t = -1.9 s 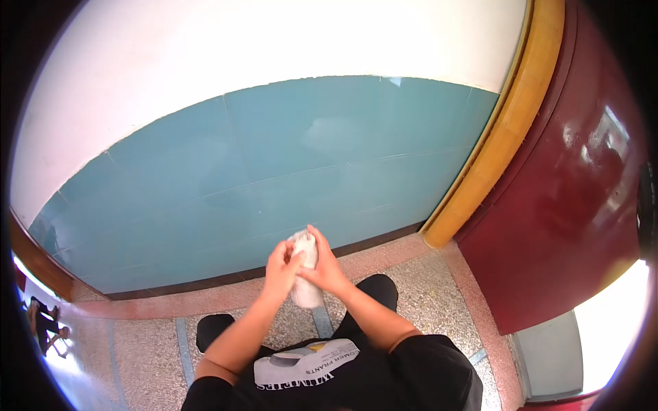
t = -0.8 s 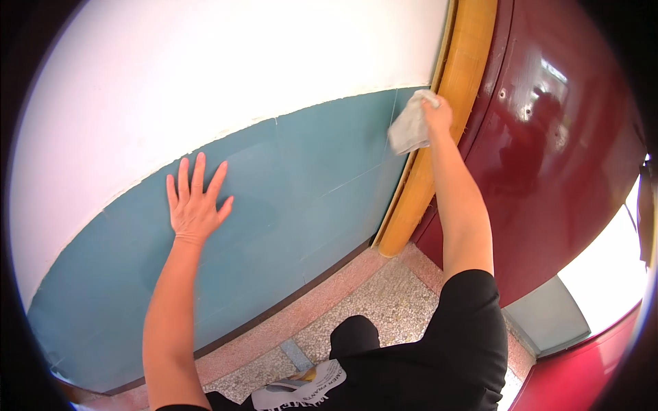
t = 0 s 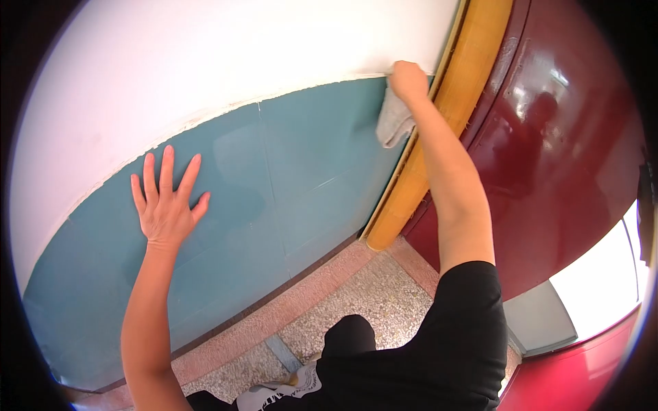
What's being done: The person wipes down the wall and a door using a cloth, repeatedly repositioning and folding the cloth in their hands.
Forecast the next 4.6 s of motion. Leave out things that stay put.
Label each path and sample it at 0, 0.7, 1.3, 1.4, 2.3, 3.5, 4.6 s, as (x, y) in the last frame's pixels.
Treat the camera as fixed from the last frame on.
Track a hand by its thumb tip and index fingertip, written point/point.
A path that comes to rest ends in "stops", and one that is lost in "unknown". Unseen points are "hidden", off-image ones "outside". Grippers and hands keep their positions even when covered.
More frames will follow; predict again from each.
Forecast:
light gray cleaning cloth: (394, 113) (264, 169) (213, 254) (219, 279) (205, 357) (145, 222) (201, 183)
left hand: (200, 189)/(196, 154) (199, 191)/(194, 155) (198, 193)/(186, 159) (202, 211)/(190, 170) (181, 323)/(194, 322) unknown
right hand: (398, 71)/(397, 73) (249, 108)/(252, 100) (217, 172)/(201, 148) (217, 201)/(201, 176) (202, 360)/(196, 311) (127, 174)/(122, 160) (186, 101)/(189, 81)

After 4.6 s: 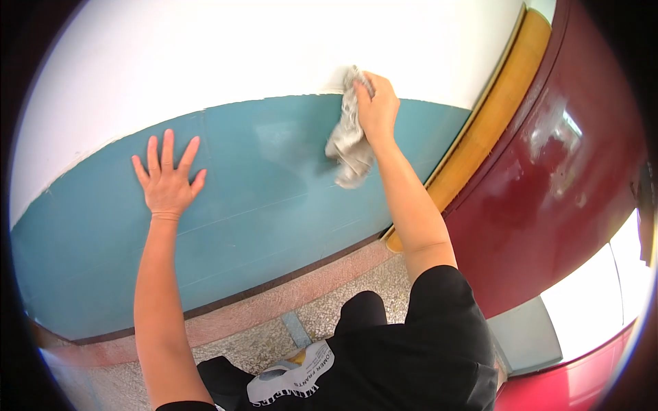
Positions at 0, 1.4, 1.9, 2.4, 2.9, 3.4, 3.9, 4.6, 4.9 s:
light gray cleaning cloth: (351, 132) (216, 238) (215, 288) (193, 303) (46, 227) (73, 226) (114, 204) (154, 215) (57, 200)
left hand: (200, 163)/(196, 135) (162, 195)/(158, 180) (162, 273)/(162, 267) (163, 272)/(153, 254) (39, 208)/(29, 197) (59, 187)/(48, 177) (102, 156)/(90, 154) (129, 167)/(127, 160) unknown
right hand: (363, 77)/(369, 67) (180, 145)/(173, 142) (188, 262)/(192, 250) (148, 280)/(155, 276) (206, 119)/(182, 101) stops

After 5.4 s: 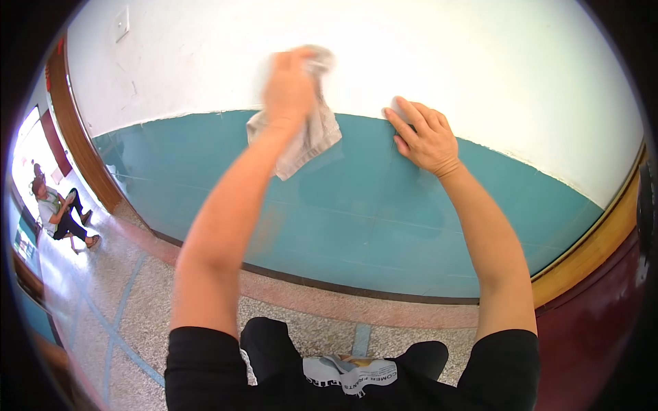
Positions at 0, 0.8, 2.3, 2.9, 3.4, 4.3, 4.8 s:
light gray cleaning cloth: (311, 121) (254, 64) (450, 113) (481, 194) (494, 101) (579, 185) (587, 61)
left hand: (279, 61)/(277, 49) (230, 14)/(217, 11) (463, 76)/(472, 68) (503, 129)/(498, 125) (449, 151)/(457, 122) stops
right hand: (400, 133)/(388, 111) (401, 135)/(392, 111) (401, 148)/(403, 144) (502, 171)/(512, 149) (476, 97)/(470, 77) (598, 163)/(604, 161) unknown

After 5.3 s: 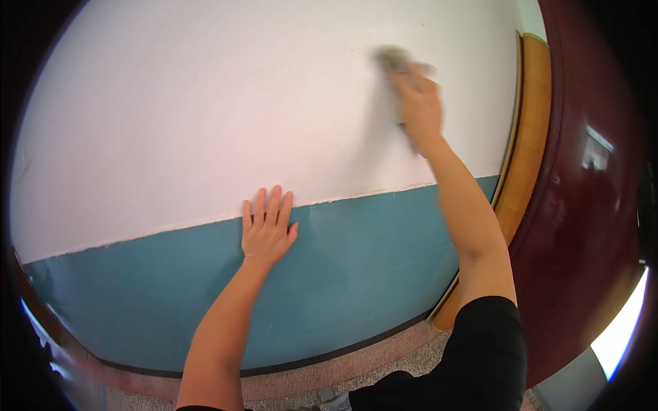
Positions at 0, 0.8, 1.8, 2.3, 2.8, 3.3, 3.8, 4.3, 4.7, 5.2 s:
light gray cleaning cloth: (397, 72) (385, 159) (158, 325) (294, 396) outside (317, 364) (340, 343) (359, 334) (353, 350) (308, 379)
dark red door: (581, 211) (581, 211) (581, 211) (581, 211) (581, 211) (581, 211) (581, 211) (595, 287) (609, 291) (594, 329)
left hand: (291, 221)/(288, 191) (238, 320)/(226, 296) (191, 390)/(183, 377) (295, 406)/(283, 384) outside/(335, 395) (319, 354)/(314, 341) (339, 325)/(342, 320) (359, 318)/(358, 316) (348, 336)/(350, 330) (301, 368)/(301, 356)
right hand: (412, 92)/(401, 76) (382, 156)/(386, 133) (154, 300)/(149, 276) (293, 392)/(293, 371) outside/(371, 404) (586, 349)/(584, 348) (619, 310)/(615, 316) (614, 308)/(614, 312) (605, 334)/(608, 339) (564, 364)/(576, 367)

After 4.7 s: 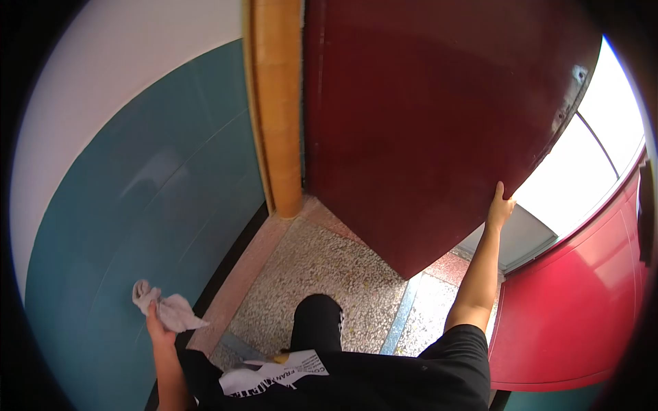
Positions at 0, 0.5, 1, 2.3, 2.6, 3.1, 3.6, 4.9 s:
light gray cleaning cloth: (169, 308) (153, 357) (153, 371) (181, 183) (231, 82) (177, 143) (205, 342) (197, 339)
dark red door: (432, 118) (413, 117) (323, 116) (391, 154) stops
left hand: (151, 300)/(155, 291) (138, 352)/(137, 340) (139, 367)/(137, 358) (104, 283)/(94, 268) (85, 258)/(75, 245) (89, 258)/(77, 245) (88, 263)/(78, 247) (140, 351)/(134, 347)
right hand: (498, 179)/(508, 184) (419, 249)/(450, 247) (236, 265)/(253, 242) (179, 186)/(193, 169) (227, 80)/(243, 63) (184, 162)/(179, 143) (192, 335)/(192, 332) (186, 325)/(189, 320)

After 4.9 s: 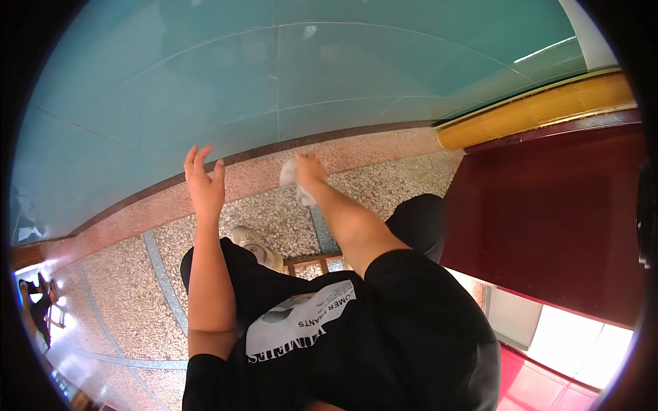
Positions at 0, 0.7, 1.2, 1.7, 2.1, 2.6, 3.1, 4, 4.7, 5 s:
light gray cleaning cloth: (295, 181) (364, 133) (287, 225) (319, 221) (287, 211) (267, 206) (266, 206) (244, 212) (239, 209) (235, 214)
dark red door: (545, 216) (545, 216) (545, 216) (545, 216) (545, 216) (545, 216) (564, 207) (562, 181) (543, 112) (528, 93)
left hand: (217, 157)/(210, 144) (211, 168)/(205, 156) (208, 164)/(202, 152) (191, 173)/(187, 162) (266, 203)/(263, 195) (259, 191)/(258, 173) (255, 187)/(254, 171) (233, 191)/(231, 179) (227, 192)/(226, 183) (220, 196)/(220, 187)
right hand: (298, 156)/(303, 151) (368, 122)/(382, 110) (281, 202)/(279, 194) (318, 214)/(318, 202) (289, 211)/(295, 191) (449, 273)/(443, 267) (567, 303)/(569, 293) (568, 238)/(582, 248) (565, 144)/(593, 167) (560, 116)/(589, 143)

